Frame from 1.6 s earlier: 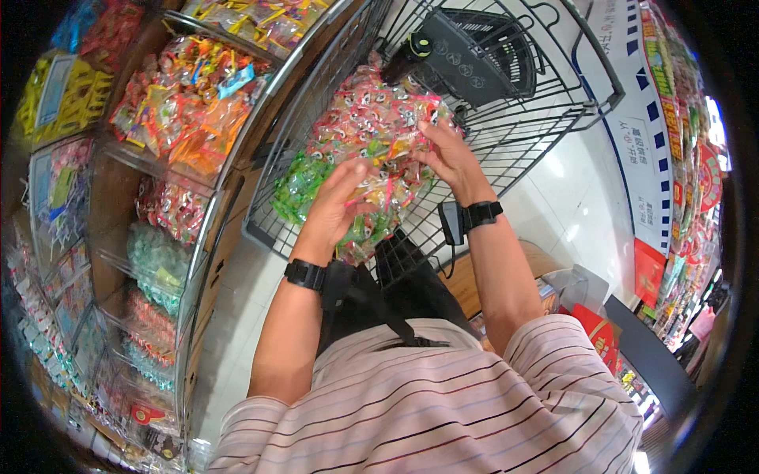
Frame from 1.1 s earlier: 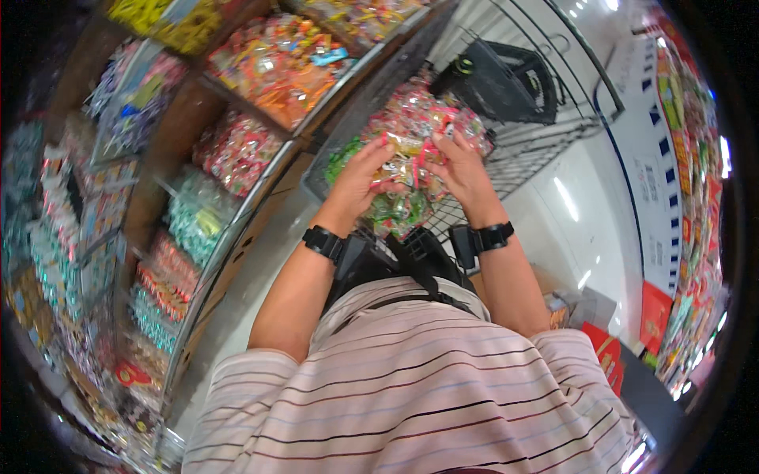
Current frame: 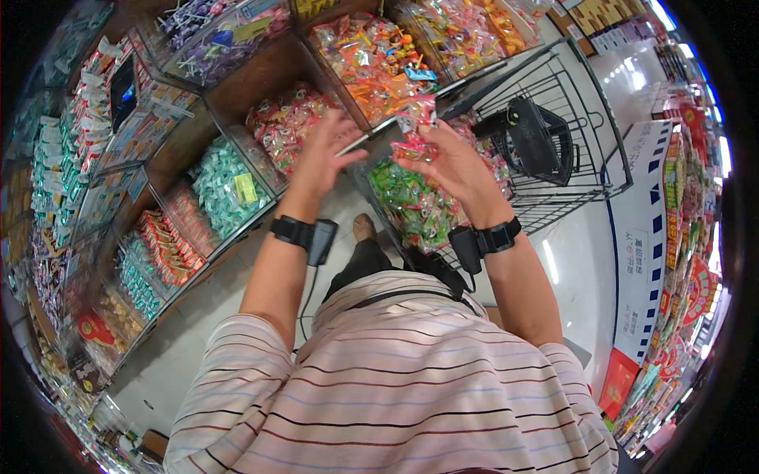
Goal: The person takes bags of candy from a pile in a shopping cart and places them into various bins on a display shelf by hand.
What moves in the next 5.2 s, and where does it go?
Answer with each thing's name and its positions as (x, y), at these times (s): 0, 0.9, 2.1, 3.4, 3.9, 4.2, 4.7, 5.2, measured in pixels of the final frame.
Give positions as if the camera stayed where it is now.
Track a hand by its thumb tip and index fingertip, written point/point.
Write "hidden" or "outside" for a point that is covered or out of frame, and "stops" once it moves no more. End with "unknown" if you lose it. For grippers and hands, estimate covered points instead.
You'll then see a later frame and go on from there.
pink panda candy bag: (416, 130) (303, 132) hidden hidden hidden hidden hidden hidden
pink panda candy bag: hidden hidden hidden hidden (486, 152) (499, 169) (494, 182) (475, 183)
pink panda candy bag: hidden hidden hidden hidden (497, 149) (515, 155) (518, 164) (502, 174)
left hand: (328, 113)/(344, 114) (279, 115)/(304, 115) (430, 179)/(433, 186) (434, 196)/(438, 203) (445, 171)/(446, 178) (482, 144)/(480, 150) (488, 149)/(502, 158) (473, 152)/(484, 156)
right hand: (428, 127)/(418, 119) (347, 125)/(349, 109) (475, 151)/(474, 154) (446, 143)/(454, 135) (491, 149)/(491, 144) (516, 156)/(517, 146) (517, 174)/(519, 159) (502, 184)/(504, 168)

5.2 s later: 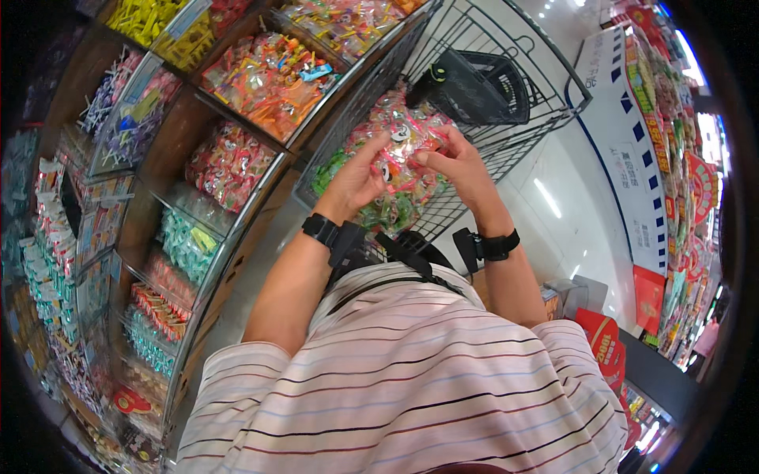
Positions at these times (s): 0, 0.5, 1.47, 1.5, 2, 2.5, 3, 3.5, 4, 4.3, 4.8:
pink panda candy bag: (396, 164) (292, 158) hidden hidden hidden hidden hidden hidden hidden hidden hidden
pink panda candy bag: (421, 145) (382, 150) (304, 190) (302, 192) (274, 196) hidden hidden hidden hidden hidden hidden
pink panda candy bag: hidden hidden hidden hidden hidden hidden hidden hidden hidden (387, 101) (383, 124)
left hand: (384, 133)/(401, 131) (270, 146)/(291, 133) (272, 167)/(294, 159) (279, 170)/(305, 163) (266, 183)/(272, 175) (216, 194)/(204, 185) (330, 171)/(333, 167) (373, 169)/(374, 172) (390, 182)/(390, 185) stops
right hand: (422, 155)/(424, 137) (380, 155)/(375, 138) (311, 178)/(307, 175) (307, 180)/(302, 177) (288, 194)/(287, 174) (325, 180)/(323, 177) (363, 166)/(362, 168) (402, 126)/(405, 125) (386, 101)/(401, 82) (383, 104)/(399, 87) (383, 134)/(386, 120)

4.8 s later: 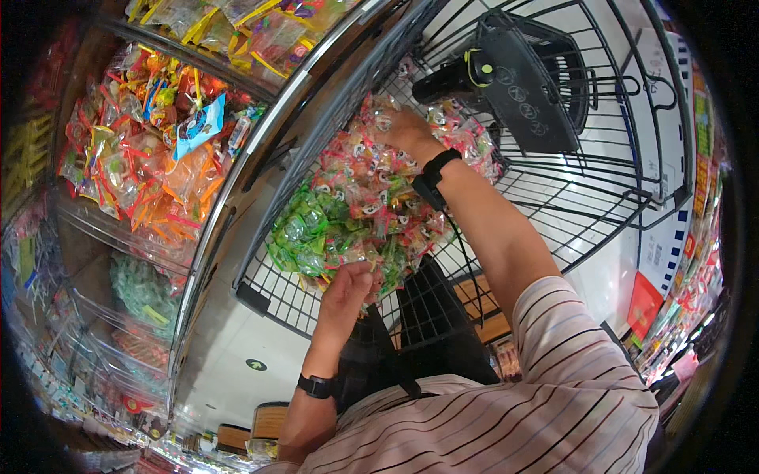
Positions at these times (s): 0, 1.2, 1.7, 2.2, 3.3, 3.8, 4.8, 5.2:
pink panda candy bag: (379, 118) (362, 318) (309, 351) (258, 353) (226, 361) (222, 365) (231, 384) (220, 385)
left hand: (367, 275)/(370, 266) (320, 294)/(351, 264) (277, 338)/(301, 302) (214, 332)/(247, 318) (186, 348)/(208, 339) (182, 349)/(204, 332) (202, 365)/(215, 346) (190, 372)/(203, 356)
right hand: (377, 137)/(385, 110) (377, 326)/(352, 297) (327, 376)/(324, 322) (265, 373)/(269, 332) (241, 365)/(244, 347) (242, 373)/(239, 361) (202, 389)/(211, 366) (226, 396)/(228, 380)

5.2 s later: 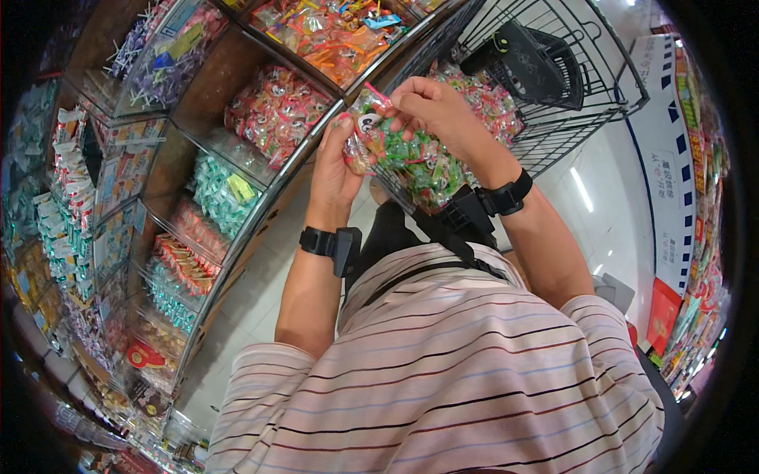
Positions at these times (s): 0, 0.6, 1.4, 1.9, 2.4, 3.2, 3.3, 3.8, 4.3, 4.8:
pink panda candy bag: (369, 129) (366, 132) (275, 105) (273, 90) hidden hidden hidden hidden hidden hidden
pink panda candy bag: hidden hidden hidden hidden hidden hidden hidden (477, 104) (495, 103) (489, 94)
left hand: (346, 117)/(357, 114) (345, 120)/(362, 113) (253, 102)/(262, 94) (275, 87)/(281, 90) (325, 94)/(303, 91) (454, 134)/(445, 130) (454, 137)/(445, 133) (457, 145)/(451, 141) (449, 142)/(445, 140) (446, 98)/(447, 104)
right hand: (397, 97)/(391, 104) (394, 100)/(388, 109) (402, 104)/(394, 111) (410, 107)/(403, 112) (451, 95)/(448, 100) (478, 108)/(488, 91) (476, 109)/(485, 91) (471, 109)/(475, 101) (488, 101)/(487, 98) (502, 97)/(496, 89)

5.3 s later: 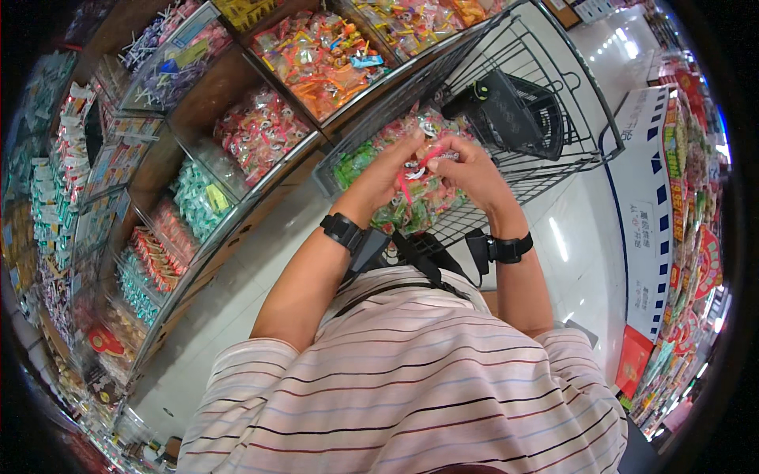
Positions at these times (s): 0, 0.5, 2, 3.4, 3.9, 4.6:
pink panda candy bag: (419, 168) (406, 163) (368, 160) hidden hidden hidden
left hand: (415, 131)/(435, 139) (384, 135)/(405, 134) (364, 154)/(372, 147) (306, 136)/(318, 137) (380, 175)/(382, 178) (378, 208)/(375, 202)
right hand: (434, 163)/(432, 154) (426, 161)/(423, 145) (381, 152)/(386, 154) (387, 173)/(385, 177) (417, 163)/(416, 164) (404, 140)/(409, 117)

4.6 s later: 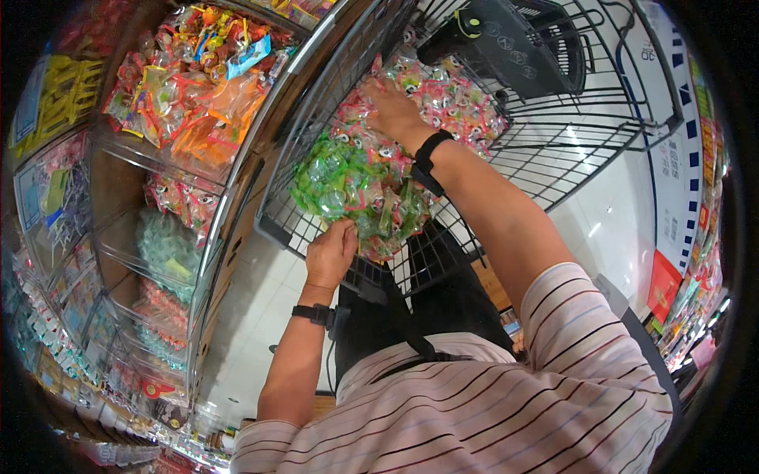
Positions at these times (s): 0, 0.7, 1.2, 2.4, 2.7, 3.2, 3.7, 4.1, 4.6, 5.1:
pink panda candy bag: hidden (365, 96) (386, 131) (257, 216) (162, 222) hidden hidden hidden hidden hidden
pink panda candy bag: hidden hidden hidden hidden hidden hidden hidden hidden (373, 144) (364, 169)
pink panda candy bag: hidden hidden hidden hidden hidden hidden hidden hidden (392, 121) (421, 143)
left hand: (353, 231)/(348, 223) (352, 231)/(349, 226) (349, 217)/(343, 213) (226, 222)/(239, 197) (138, 234)/(143, 217) (269, 205)/(272, 188) (377, 131)/(350, 106) (395, 161)/(374, 122) (383, 157)/(377, 141) (369, 160)/(367, 153)
right hand: (368, 119)/(367, 83) (369, 113)/(360, 102) (381, 123)/(386, 104) (301, 249)/(297, 221) (300, 235)/(298, 221) (352, 201)/(351, 196) (413, 125)/(418, 112) (387, 123)/(397, 93) (389, 123)/(388, 114) (416, 135)/(415, 122)

